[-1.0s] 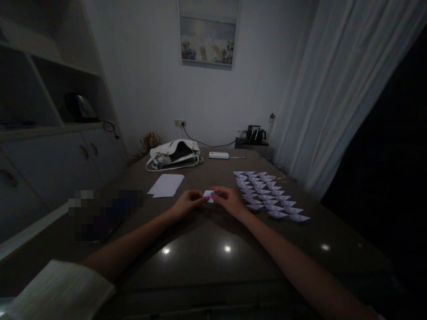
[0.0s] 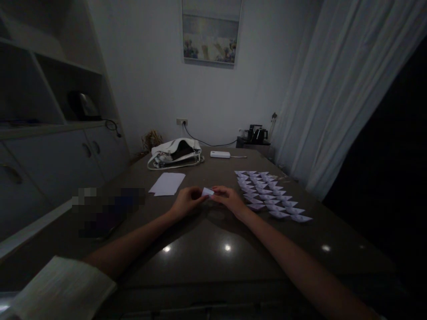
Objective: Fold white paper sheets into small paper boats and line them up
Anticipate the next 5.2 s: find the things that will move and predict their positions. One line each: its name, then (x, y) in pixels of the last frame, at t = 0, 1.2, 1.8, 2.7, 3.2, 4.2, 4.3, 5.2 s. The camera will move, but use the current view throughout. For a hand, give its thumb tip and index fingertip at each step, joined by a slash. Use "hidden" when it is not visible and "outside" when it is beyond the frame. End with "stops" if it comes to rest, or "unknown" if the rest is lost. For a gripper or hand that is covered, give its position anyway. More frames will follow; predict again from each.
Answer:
folded white paper: (207, 192) (211, 199) (212, 201) (211, 201) (209, 200) (210, 200) (211, 201) (212, 197)
right hand: (211, 196)/(211, 193) (211, 198)/(211, 198) (211, 195)/(210, 199) (211, 194)/(212, 190) (209, 198)/(209, 198) (206, 204)/(209, 209) (207, 205)/(210, 210) (213, 193)/(215, 198)

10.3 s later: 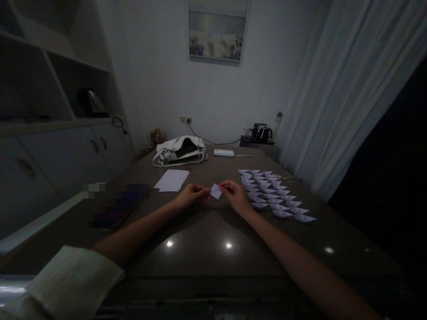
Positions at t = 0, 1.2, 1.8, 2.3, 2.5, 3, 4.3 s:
left hand: (212, 189)/(210, 197) (214, 193)/(210, 200) (214, 191)/(208, 198) (214, 191)/(208, 197) (214, 191)/(208, 198) (212, 190)/(206, 199) (214, 197)/(217, 186)
right hand: (219, 188)/(219, 187) (216, 192)/(215, 191) (216, 191)/(215, 195) (215, 191)/(214, 196) (215, 192)/(215, 197) (218, 189)/(218, 195) (216, 191)/(214, 193)

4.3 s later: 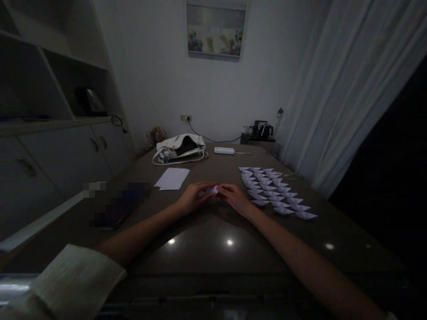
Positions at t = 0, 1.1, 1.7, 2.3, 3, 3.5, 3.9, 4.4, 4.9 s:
left hand: (214, 195)/(217, 184) (214, 190)/(213, 196) (212, 188)/(213, 195) (214, 192)/(214, 197) (213, 191)/(212, 199) (215, 197)/(210, 206) (215, 198)/(211, 204) stops

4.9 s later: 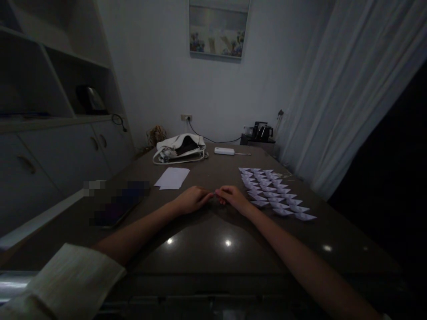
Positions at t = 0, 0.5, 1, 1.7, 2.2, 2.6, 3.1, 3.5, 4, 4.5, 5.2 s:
left hand: (213, 196)/(209, 202) (213, 196)/(209, 201) (215, 199)/(213, 202) (214, 193)/(214, 199) (213, 194)/(215, 190) (215, 195)/(217, 191) (215, 196)/(215, 195) (213, 193)/(211, 194) (214, 193)/(213, 194) (213, 190)/(212, 193) (214, 194)/(211, 198)

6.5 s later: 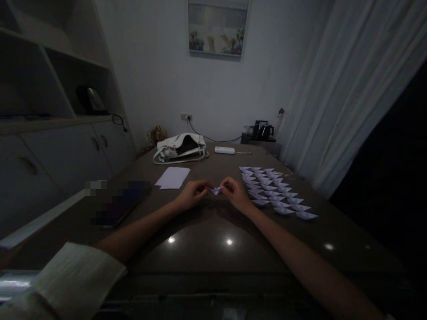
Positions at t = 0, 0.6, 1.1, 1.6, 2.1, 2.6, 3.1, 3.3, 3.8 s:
left hand: (211, 190)/(213, 189) (215, 195)/(212, 192) (214, 192)/(210, 191) (215, 194)/(212, 194) (215, 193)/(211, 187) (214, 188)/(209, 194) (213, 187)/(211, 193) (214, 189)/(212, 196) (217, 195)/(212, 201)
right hand: (220, 187)/(222, 187) (221, 186)/(224, 187) (221, 186)/(223, 187) (216, 193)/(217, 188) (215, 192)/(216, 195) (216, 189)/(218, 193) (218, 187)/(217, 192) (220, 186)/(218, 193) (218, 189)/(219, 198)

